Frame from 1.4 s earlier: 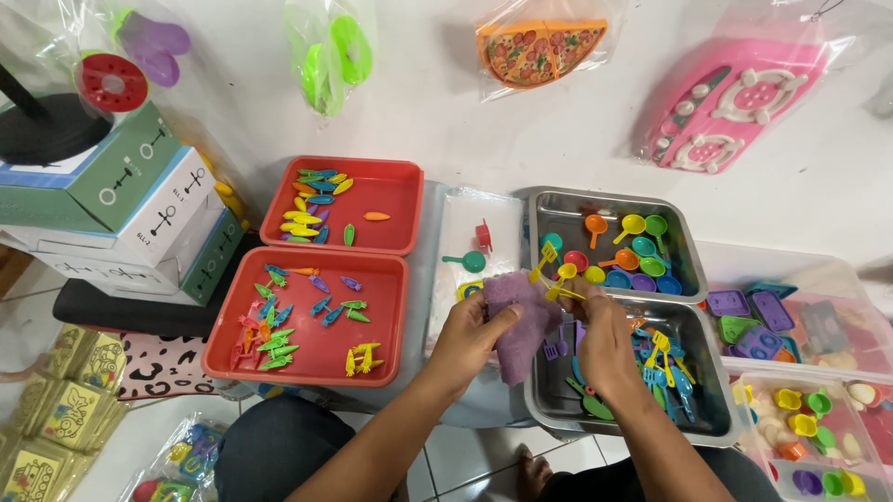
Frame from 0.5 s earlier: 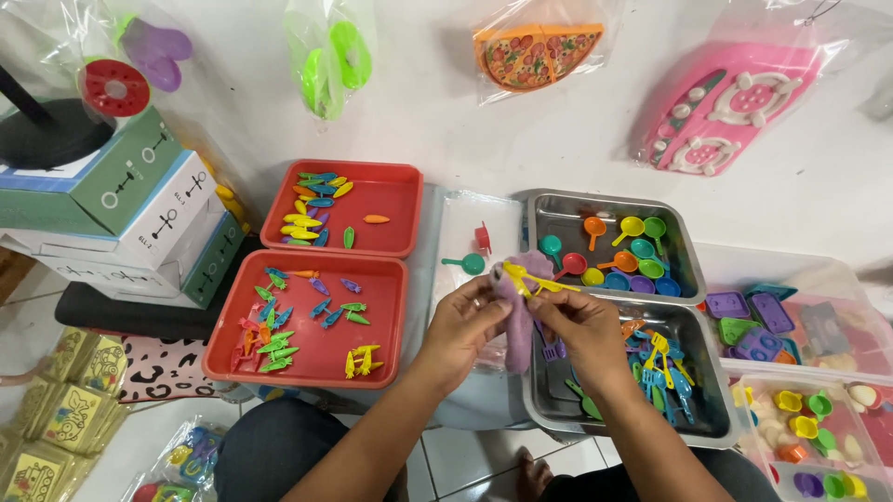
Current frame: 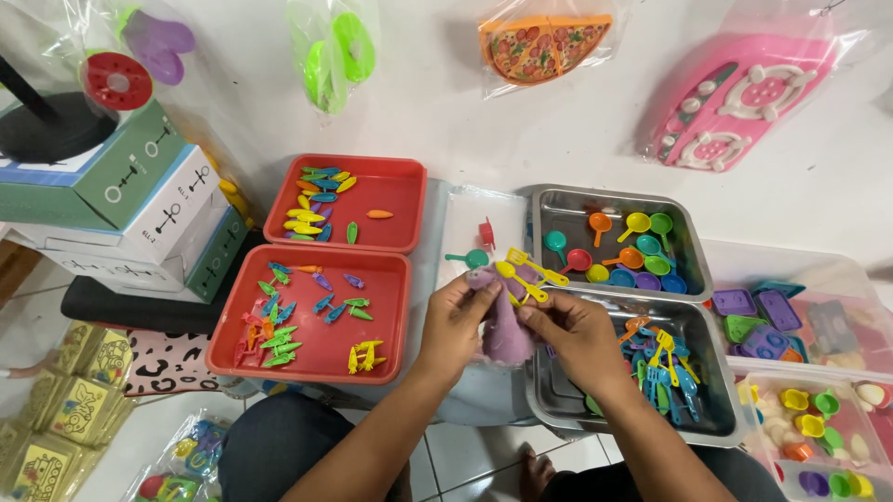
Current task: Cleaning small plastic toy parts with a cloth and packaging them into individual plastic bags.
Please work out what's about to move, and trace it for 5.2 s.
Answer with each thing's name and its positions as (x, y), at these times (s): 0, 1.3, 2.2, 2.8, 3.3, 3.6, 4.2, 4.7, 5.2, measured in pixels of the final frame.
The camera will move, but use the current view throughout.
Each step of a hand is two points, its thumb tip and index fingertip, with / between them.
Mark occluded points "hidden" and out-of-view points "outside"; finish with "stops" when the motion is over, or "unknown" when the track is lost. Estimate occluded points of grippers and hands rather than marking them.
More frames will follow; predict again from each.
purple cloth: (504, 329) (477, 279) (501, 309) (519, 332) (611, 272) (609, 280) (581, 282) (513, 311) (520, 330)
yellow toy utensils: (527, 275) (580, 254) (455, 261) stops
pair of blue toy corn cobs: hidden hidden hidden hidden hidden hidden (403, 204) (490, 296) hidden
left hand: (503, 285)/(506, 292) (466, 262)/(470, 260) (506, 307)/(497, 305) (501, 305)/(479, 309) (323, 194)/(325, 187) (324, 188)/(325, 186) (387, 204)/(390, 191) (506, 311)/(504, 286) (482, 316)/(513, 300)
right hand: (522, 313)/(520, 316) (589, 266)/(582, 265) (516, 323)/(520, 289) (534, 333)/(527, 302) (621, 273)/(626, 257) (618, 282)/(616, 260) (595, 287)/(588, 264) (544, 328)/(524, 315) (519, 317)/(527, 308)

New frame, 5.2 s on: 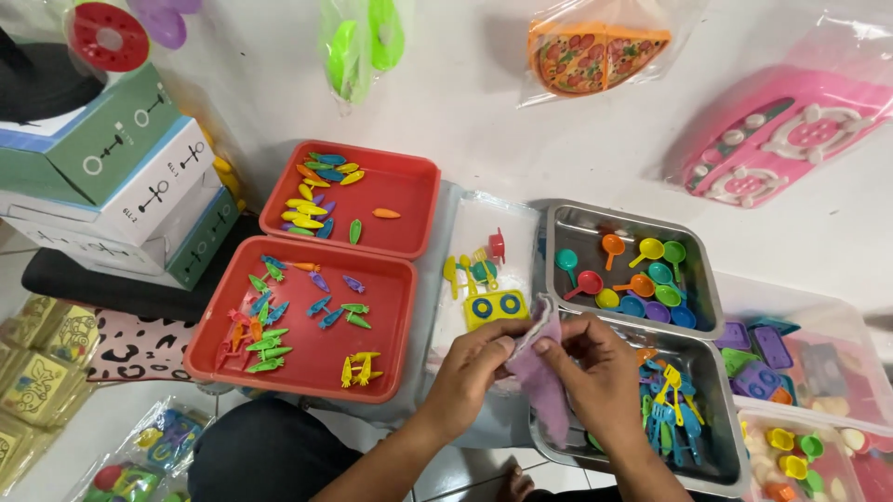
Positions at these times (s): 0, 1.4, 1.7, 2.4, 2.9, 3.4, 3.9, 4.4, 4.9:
purple cloth: (541, 365) (532, 375) (537, 379) (535, 364) (537, 375) (532, 372) (557, 345) (528, 349) (542, 341)
pair of blue toy corn cobs: hidden hidden hidden (527, 349) (522, 346) (518, 344) (513, 342) (520, 328) (508, 316)
left hand: (505, 347)/(537, 332) (492, 338)/(530, 336) (511, 357)/(532, 358) (514, 357)/(525, 340) (513, 362)/(528, 345) (507, 345)/(527, 338) (497, 338)/(504, 319) (508, 346)/(512, 328) (504, 338)/(501, 327)
right hand: (540, 350)/(550, 342) (535, 364)/(535, 339) (531, 367)/(534, 339) (539, 371)/(538, 342) (542, 381)/(541, 358) (538, 374)/(544, 359) (566, 345)/(561, 318) (533, 356)/(533, 325) (553, 340)/(556, 310)

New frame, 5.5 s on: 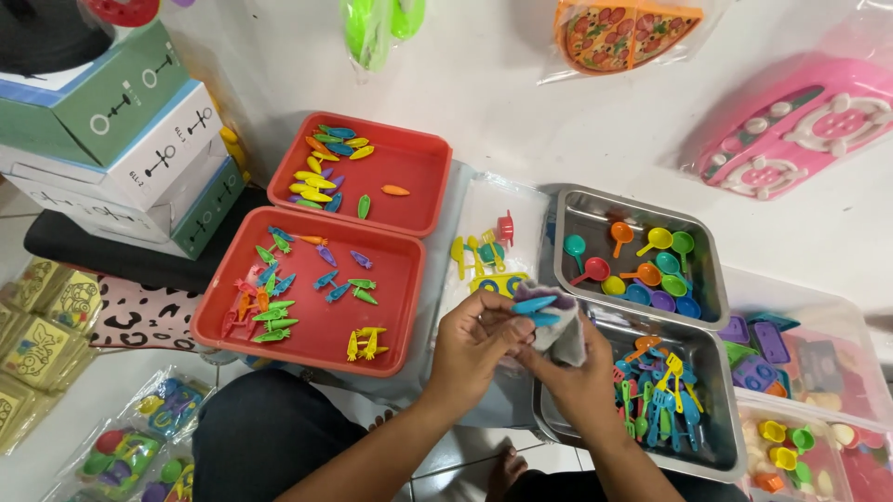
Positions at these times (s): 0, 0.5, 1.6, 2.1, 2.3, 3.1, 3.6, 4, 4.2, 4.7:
purple cloth: (553, 321) (547, 323) (554, 333) (561, 334) (560, 336) (551, 336) (551, 338) (625, 315) (630, 317) (655, 292)
pair of blue toy corn cobs: (536, 310) (529, 300) (529, 299) (536, 312) (534, 308) (548, 298) (528, 303) (491, 280) (503, 273) (503, 273)
left hand: (523, 326)/(515, 313) (514, 318)/(508, 302) (530, 335)/(526, 312) (535, 342)/(530, 319) (530, 334)/(526, 314) (526, 337)/(538, 311) (526, 335)/(527, 315) (488, 294)/(483, 282) (498, 289)/(490, 285) (347, 254)/(340, 230)
right hand: (513, 356)/(530, 310) (561, 321)/(555, 307) (542, 317)/(539, 311) (562, 311)/(552, 311) (557, 311)/(553, 307) (558, 317)/(556, 302) (562, 310)/(552, 308) (742, 293)/(624, 245) (650, 292)/(624, 259) (682, 282)/(677, 272)

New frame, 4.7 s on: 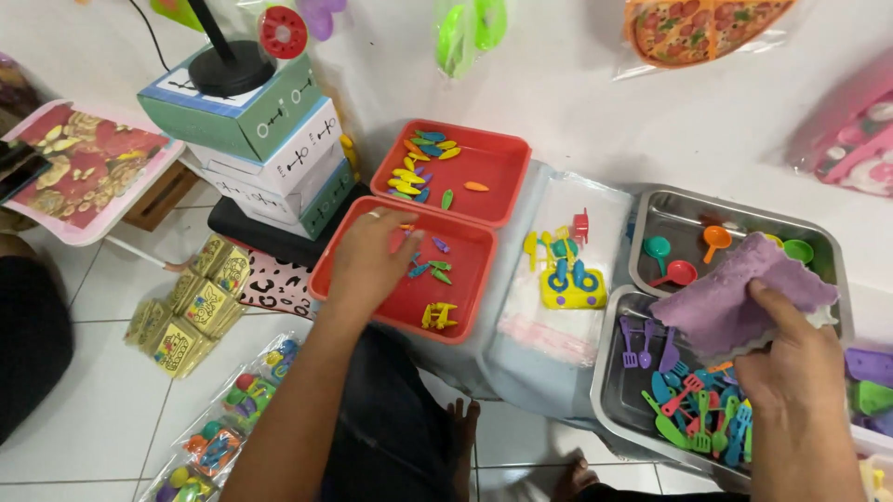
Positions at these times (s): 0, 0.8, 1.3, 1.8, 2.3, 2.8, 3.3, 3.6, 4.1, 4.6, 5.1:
purple cloth: (737, 300) (721, 304) (721, 304) (715, 306) (704, 302) (666, 313) (605, 331) (601, 337) (587, 341) (584, 345) (612, 316)
pair of small blue toy carrots: (417, 268) (417, 268) hidden hidden hidden (525, 284) (579, 316) (582, 324) (580, 318) (578, 313) (575, 307)
left hand: (420, 238)/(417, 219) (414, 278)/(406, 255) (418, 253)/(436, 241) (428, 278)/(441, 263) (405, 269)/(410, 256) (532, 297)/(531, 279) (587, 327)/(593, 307) (572, 345)/(595, 318) (551, 324)/(577, 303) (549, 314)/(580, 301) (558, 315)/(568, 302)
right hand: (767, 289)/(767, 280) (750, 293)/(744, 278) (749, 289)/(754, 277) (742, 291)/(740, 276) (736, 290)/(735, 281) (694, 302)/(693, 287) (634, 331)/(614, 311) (611, 344)/(612, 310) (592, 337)/(596, 313) (590, 327)/(593, 312) (643, 298)/(622, 297)

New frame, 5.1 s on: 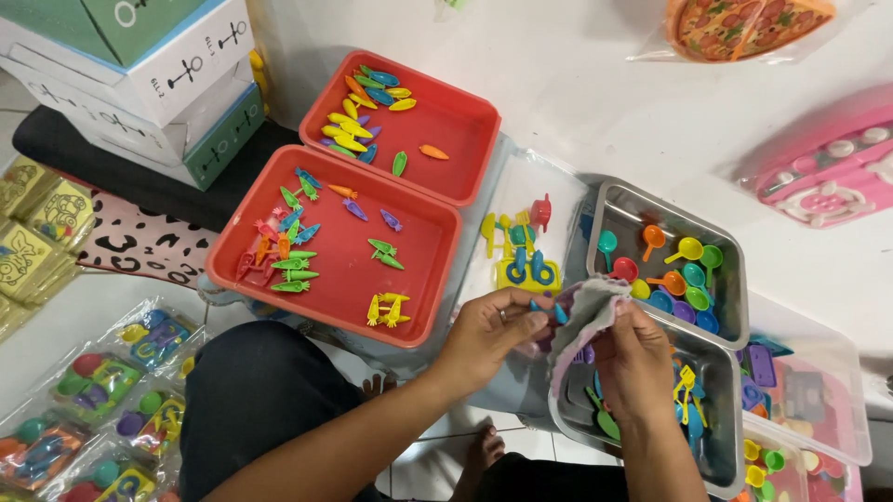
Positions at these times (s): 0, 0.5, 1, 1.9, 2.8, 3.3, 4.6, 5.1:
purple cloth: (583, 321) (561, 329) (545, 325) (549, 347) (584, 330) (709, 327) (681, 238) (613, 183)
pair of small blue toy carrots: (553, 311) (530, 288) (547, 301) (562, 318) (542, 304) (547, 246) (525, 240) (525, 240)
left hand: (540, 321)/(548, 306) (526, 304)/(526, 292) (539, 318)/(538, 308) (535, 321)/(548, 306) (537, 319)/(545, 305) (540, 257)/(540, 256) (509, 332)/(517, 320) (500, 340)/(507, 318)
right hand: (618, 305)/(596, 302) (592, 308)/(576, 307) (548, 334)/(548, 303) (553, 333)/(566, 317) (591, 343)/(611, 300) (825, 313)/(729, 275) (705, 232)/(691, 224) (571, 216)/(572, 194)

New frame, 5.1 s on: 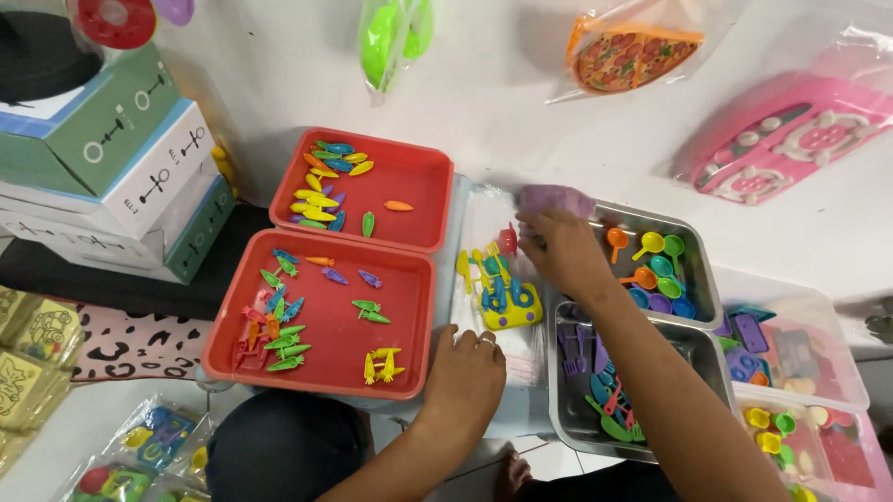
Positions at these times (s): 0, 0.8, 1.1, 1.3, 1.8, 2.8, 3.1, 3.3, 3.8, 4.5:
yellow toy stove: (511, 305) (511, 305) (501, 303) (507, 288) (515, 284) (507, 276) (508, 290) stops
clear plastic bag: hidden hidden hidden hidden (501, 330) (460, 387) (488, 403) (469, 352) (475, 328) (489, 356)
left hand: (487, 372)/(490, 349) (487, 374)/(488, 354) (488, 373)/(482, 364) (487, 375)/(484, 363) (459, 335)/(486, 314) (394, 333)/(420, 322) (429, 318)/(440, 316) (394, 260)/(467, 246) (468, 292)/(479, 283) (463, 290)/(465, 277)
right hand: (529, 244)/(526, 224) (510, 264)/(509, 248) (512, 321)/(511, 312) (512, 315)/(513, 304) (516, 327)/(513, 324) (502, 292)/(495, 274) (510, 399)/(456, 376) (497, 369)/(497, 357) (495, 389)/(487, 362) (526, 302)/(539, 255)

